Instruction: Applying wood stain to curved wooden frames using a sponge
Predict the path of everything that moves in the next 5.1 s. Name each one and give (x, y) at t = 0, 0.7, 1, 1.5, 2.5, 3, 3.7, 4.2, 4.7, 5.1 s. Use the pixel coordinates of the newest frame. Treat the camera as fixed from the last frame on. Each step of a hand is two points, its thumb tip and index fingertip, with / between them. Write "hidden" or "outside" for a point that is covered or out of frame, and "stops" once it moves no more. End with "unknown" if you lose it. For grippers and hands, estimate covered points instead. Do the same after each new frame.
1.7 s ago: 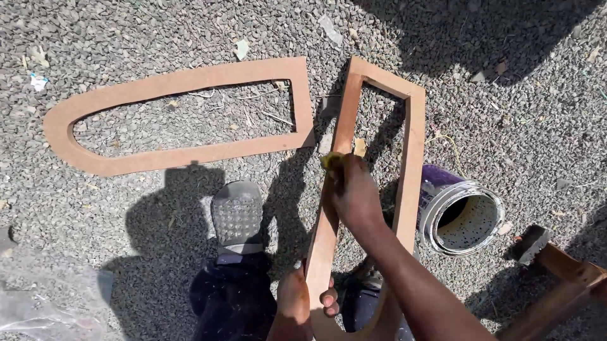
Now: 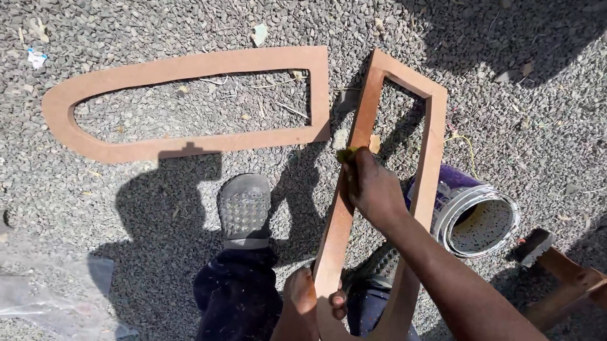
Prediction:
curved wooden frame: (379, 194) (385, 196) (388, 191) (393, 192) (412, 200) (419, 196) (418, 199) (381, 184) (403, 189) (412, 187)
yellow sponge: (347, 155) (511, 242) (450, 204) hidden hidden hidden hidden (425, 202) (394, 116) (389, 145)
left hand: (322, 280)/(336, 279) (319, 261)/(333, 267) (329, 254)/(340, 250) (340, 245)/(353, 261) (347, 253)/(363, 261) (348, 255)/(356, 262) (333, 239)/(357, 231) (349, 244)/(369, 265) (344, 235)/(364, 261) (345, 250)/(361, 254)
right hand: (350, 171)/(352, 162) (524, 251)/(526, 247) (445, 219)/(463, 212) (416, 193)/(416, 186) (443, 194)/(441, 195) (448, 201)/(445, 202) (462, 215)/(465, 207) (433, 210)/(434, 192) (398, 111)/(405, 103) (391, 155)/(398, 154)

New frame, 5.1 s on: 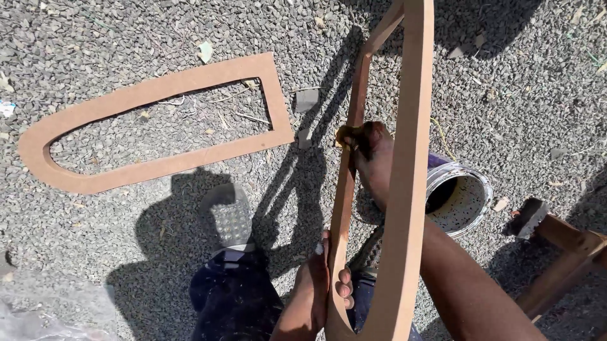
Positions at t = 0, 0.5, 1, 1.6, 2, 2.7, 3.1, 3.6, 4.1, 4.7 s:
curved wooden frame: (379, 175) (381, 172) (380, 175) (378, 172) (385, 173) (368, 177) (375, 179) (379, 193) (325, 273) outside
yellow sponge: (345, 137) (347, 150) (340, 166) (361, 136) (350, 136) (330, 202) (347, 109) (375, 228) (453, 287) outside
left hand: (325, 248)/(339, 249) (317, 240)/(336, 256) (319, 258)/(328, 263) (319, 235)/(339, 248) (334, 238)/(346, 252) (320, 238)/(333, 256) (321, 248)/(333, 257) (303, 257)/(337, 264) (256, 328)/(295, 314) outside
right hand: (348, 147)/(355, 145) (349, 165)/(347, 157) (338, 177)/(339, 169) (352, 144)/(349, 132) (350, 144)/(357, 130) (341, 185)/(337, 174) (348, 122)/(351, 117) (377, 240)/(375, 231) (460, 291)/(454, 277) outside

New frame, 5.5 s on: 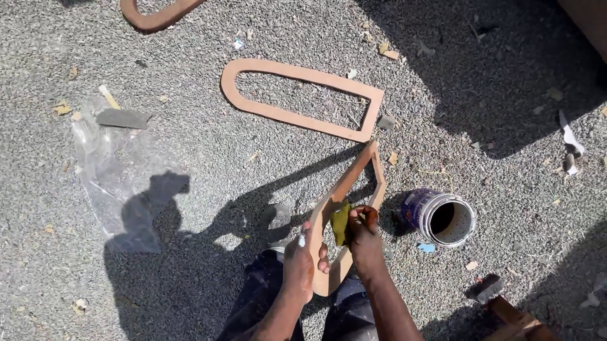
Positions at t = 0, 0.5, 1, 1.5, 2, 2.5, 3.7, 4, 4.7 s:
curved wooden frame: (347, 216) (356, 193) (357, 193) (360, 195) (353, 194) (354, 192) (345, 212) (350, 199) (352, 184)
yellow sponge: (340, 223) (327, 203) (346, 176) (359, 187) (355, 236) (356, 239) (341, 260) (396, 187) (388, 183)
left hand: (307, 222)/(324, 229) (292, 219)/(319, 218) (290, 224)/(315, 220) (324, 249)/(341, 251) (329, 260)/(341, 256) (341, 255)/(349, 260) (332, 286)/(318, 257) (339, 273)/(323, 246) (328, 256)/(322, 231)
right hand: (352, 214)/(353, 211) (324, 214)/(333, 205) (341, 191)/(343, 190) (364, 187)/(365, 191) (354, 246)/(357, 238) (360, 257)/(363, 251) (368, 273)/(349, 251) (404, 208)/(395, 182) (397, 205)/(388, 181)

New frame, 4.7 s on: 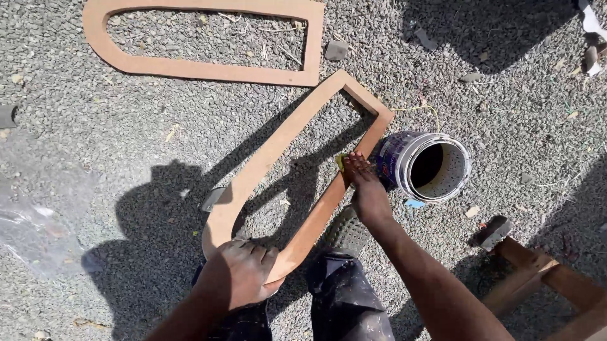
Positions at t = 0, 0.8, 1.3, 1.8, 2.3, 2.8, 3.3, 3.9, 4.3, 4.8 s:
curved wooden frame: (297, 175) (303, 169) (354, 135) (369, 118) (363, 113) (357, 121) (355, 121) (355, 121) (357, 116) (343, 119)
yellow sponge: (341, 163) (338, 184) (414, 148) hidden hidden hidden hidden hidden hidden (417, 162)
left hand: (280, 275)/(268, 243) (296, 275)/(282, 265) (341, 260)/(329, 251) (357, 238)/(344, 227) (350, 219)/(348, 212) (310, 189)/(336, 210) (310, 188)/(340, 209) (313, 187)/(346, 205) (313, 187)/(347, 200) (293, 182)/(320, 199)
right hand: (356, 188)/(341, 161) (359, 210)/(341, 186) (413, 162)/(427, 151) (404, 156)/(405, 159) (412, 154)/(408, 148) (416, 150)/(413, 150) (416, 161)/(418, 158) (423, 152)/(421, 156) (426, 159)/(423, 164) (418, 174)/(424, 164)

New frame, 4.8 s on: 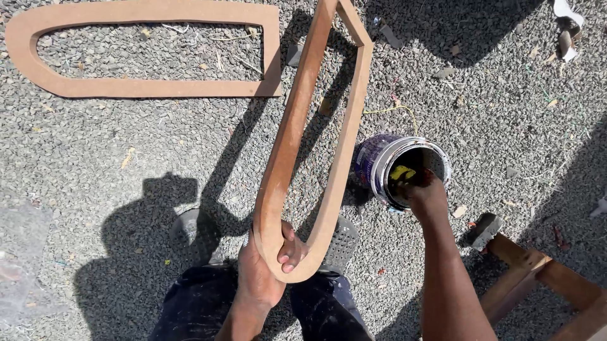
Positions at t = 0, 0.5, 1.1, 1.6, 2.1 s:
curved wooden frame: (313, 142) (317, 165) (318, 168) (320, 172) (314, 175)
yellow sponge: (401, 174) (416, 168) (268, 181) (295, 157) (343, 74)
left hand: (259, 219)/(291, 237) (240, 216)/(279, 224) (241, 233)/(267, 220) (248, 233)/(274, 227) (247, 248)/(273, 233)
right hand: (403, 188)/(409, 176) (419, 170)/(423, 159) (282, 202)/(271, 191) (306, 182)/(291, 168) (347, 87)/(349, 86)

